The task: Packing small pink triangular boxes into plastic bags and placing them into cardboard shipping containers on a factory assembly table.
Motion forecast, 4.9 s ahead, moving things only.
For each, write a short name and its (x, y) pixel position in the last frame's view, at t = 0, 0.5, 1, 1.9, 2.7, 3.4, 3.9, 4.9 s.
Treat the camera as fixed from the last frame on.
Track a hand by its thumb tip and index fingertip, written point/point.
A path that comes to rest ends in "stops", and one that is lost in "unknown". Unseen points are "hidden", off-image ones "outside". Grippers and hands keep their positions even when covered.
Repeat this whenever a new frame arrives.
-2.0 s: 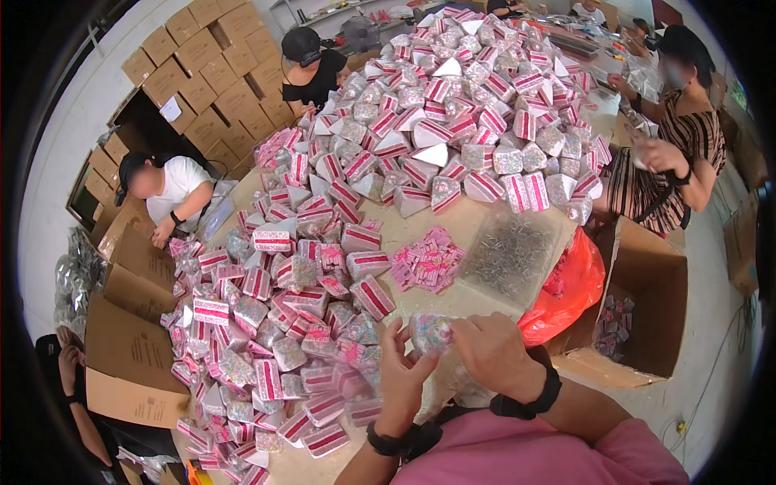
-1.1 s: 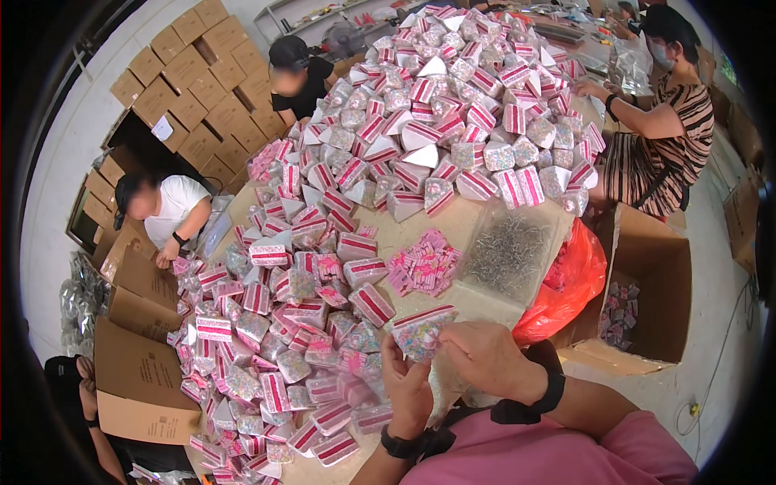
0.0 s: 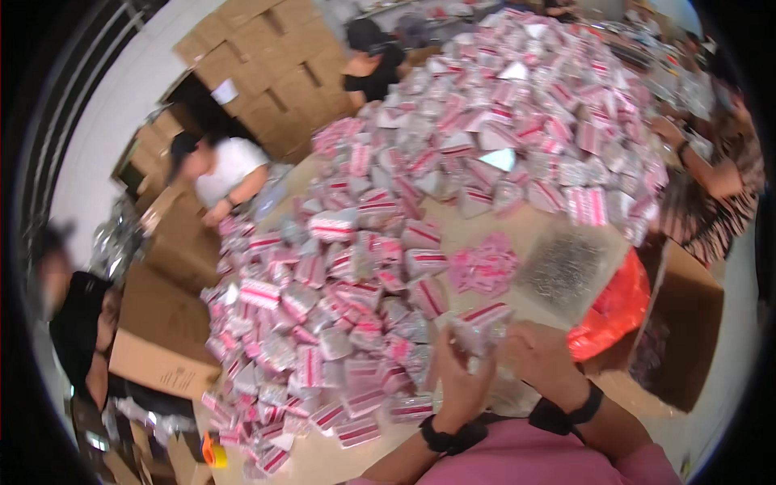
glittery pink-striped triangular box: (480, 327) (484, 332) (238, 274) hidden hidden hidden hidden hidden
thin silver string: hidden hidden hidden hidden hidden hidden (572, 264) (564, 287)
left hand: (491, 354)/(452, 321) (487, 354)/(456, 322) (233, 292)/(222, 287) (465, 378)/(464, 361) (484, 371)/(485, 356) (500, 376)/(503, 364) (502, 371)/(502, 354) (471, 288)/(459, 259)
right hand: (507, 349)/(510, 341) (500, 339)/(503, 317) (547, 301)/(541, 296) (571, 279)/(570, 274) (569, 284)/(566, 281) (562, 280)/(566, 278) (571, 264)/(571, 265) (564, 289)/(564, 290)

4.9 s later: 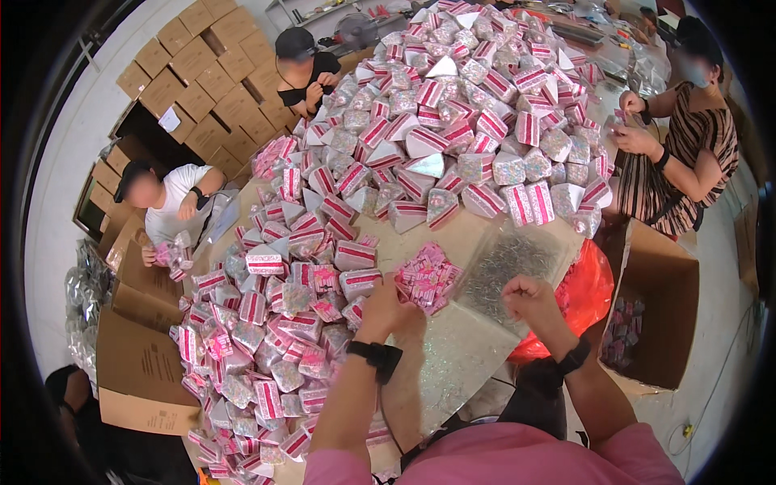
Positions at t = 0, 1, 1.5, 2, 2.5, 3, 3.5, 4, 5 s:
pink paper hang tag: hidden (437, 361) (452, 368) (468, 375) (484, 381) (480, 367) (406, 342) (398, 360) (395, 396)
thin silver string: (504, 297) (433, 331) (424, 348) (434, 350) (486, 338) (495, 344) hidden hidden hidden
left hand: (411, 305)/(394, 276) (429, 371)/(439, 337) (426, 361)/(419, 353) (417, 368)/(414, 367) (434, 383)/(432, 376) (479, 393)/(485, 378) (393, 347)/(393, 345) (378, 364)/(383, 365) (376, 393)/(379, 397)
right hand: (505, 299)/(505, 300) (440, 323)/(436, 322) (429, 338)/(428, 340) (436, 332)/(439, 336) (489, 312)/(489, 319) (503, 327)/(502, 331) (466, 361)/(467, 359) (454, 383)/(451, 379) (456, 382)/(451, 377)

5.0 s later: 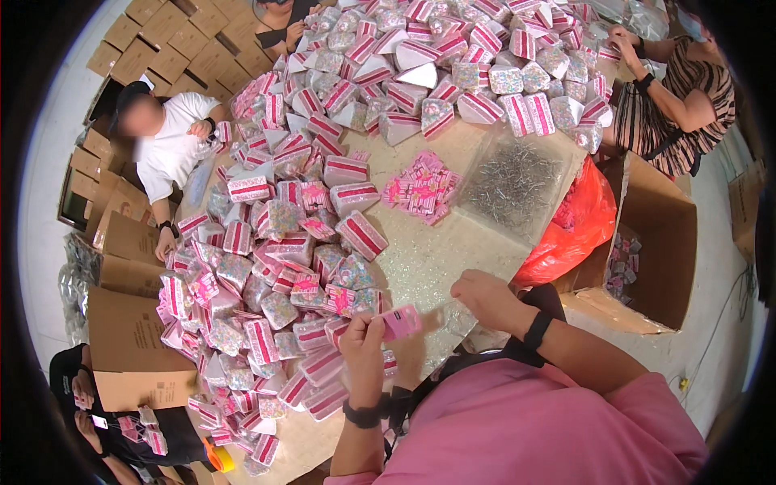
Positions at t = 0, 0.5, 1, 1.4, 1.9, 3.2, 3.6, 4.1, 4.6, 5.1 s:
pink paper hang tag: (400, 321) (428, 343) (453, 362) (455, 363) (455, 362) (457, 361) (440, 332) (454, 330) (457, 324) (468, 335)
thin silver string: hidden hidden hidden hidden hidden hidden (472, 296) (453, 308) (441, 312) (445, 310)
left hand: (379, 319)/(382, 325) (453, 351)/(457, 339) (448, 353)/(453, 342) (449, 352)/(451, 343) (448, 351)/(447, 346) (451, 346)/(451, 340) (420, 320)/(428, 321) (435, 322)/(437, 316) (441, 324)/(438, 320) (436, 316)/(434, 313)
right hand: (465, 302)/(458, 297) (484, 324)/(472, 306) (493, 324)/(481, 313) (494, 323)/(490, 318) (491, 320)/(479, 308) (497, 323)/(490, 315) (478, 292)/(475, 292) (465, 304)/(462, 302) (456, 300)/(454, 301) (451, 302)/(447, 314)

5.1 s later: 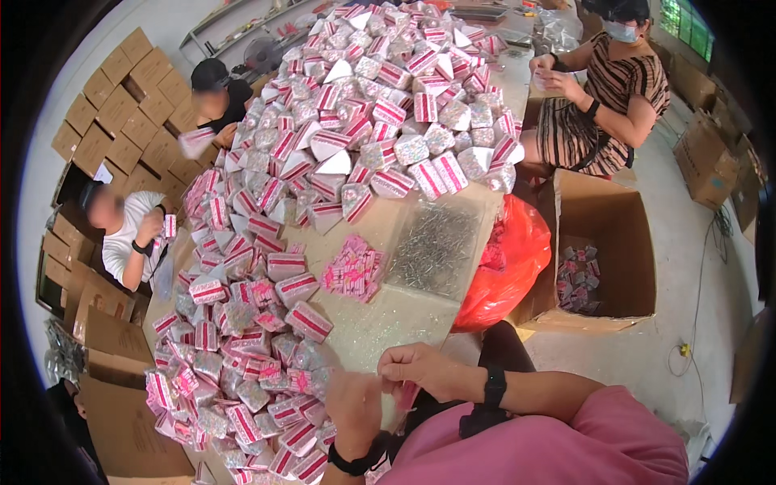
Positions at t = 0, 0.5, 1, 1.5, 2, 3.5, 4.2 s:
glittery pink-striped triangular box: hidden hidden hidden (309, 256) (309, 256) (347, 308) (380, 334)
pink paper hang tag: (406, 393) (419, 404) (423, 404) (427, 404) hidden hidden hidden
thin silver string: (381, 376) (385, 382) (384, 394) (384, 396) (383, 381) hidden hidden
left hand: (375, 382)/(371, 380) (388, 403)/(383, 370) (388, 404)/(378, 377) (388, 404)/(380, 393) (381, 377)/(383, 385) (354, 348)/(346, 319) (389, 347)/(375, 335)
right hand: (383, 369)/(383, 379) (383, 388)/(393, 399) (385, 395)/(395, 404) (389, 395)/(399, 403) (390, 391)/(388, 380) (420, 347)/(419, 343) (418, 357)/(420, 355)

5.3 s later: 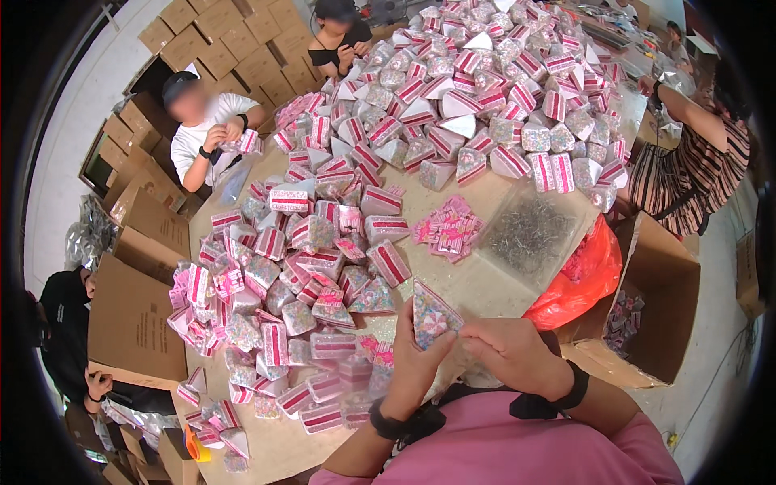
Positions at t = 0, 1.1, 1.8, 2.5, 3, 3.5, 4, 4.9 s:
left hand: (454, 335)/(416, 297) (458, 342)/(411, 303) (455, 342)/(411, 303) (453, 345)/(414, 304) (456, 348)/(421, 307) (458, 349)/(422, 310) (456, 351)/(413, 307) (437, 346)/(393, 319)
right hand: (469, 344)/(466, 335) (466, 343)/(464, 338) (468, 344)/(466, 340) (473, 339)/(474, 351) (467, 342)/(470, 345) (470, 337)/(473, 344) (466, 338)/(469, 343) (457, 341)/(454, 341)

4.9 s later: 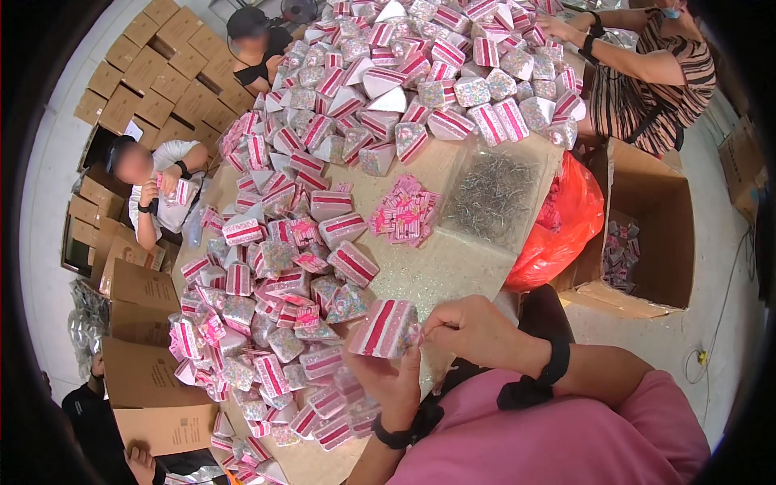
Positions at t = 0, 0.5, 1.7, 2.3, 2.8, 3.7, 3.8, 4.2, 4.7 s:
glittery pink-striped triangular box: (387, 329) (386, 330) (381, 328) (388, 318) (381, 320) (380, 325) (383, 325) (394, 323) (187, 304)
pink paper hang tag: hidden hidden hidden (446, 370) (464, 374) (470, 370) (474, 367) (443, 352) hidden
left hand: (414, 343)/(363, 326) (406, 347)/(358, 326) (396, 342)/(353, 329) (390, 333)/(358, 322) (396, 334)/(354, 322) (410, 334)/(362, 319) (418, 333)/(375, 316) (425, 337)/(372, 318) (166, 322)/(170, 300)
right hand: (432, 334)/(431, 334) (429, 336)/(432, 335) (424, 332)/(424, 330) (426, 319)/(429, 319) (424, 327)/(421, 336) (429, 330)/(422, 336) (429, 328)/(423, 336) (425, 324)/(433, 321) (433, 328)/(431, 331)

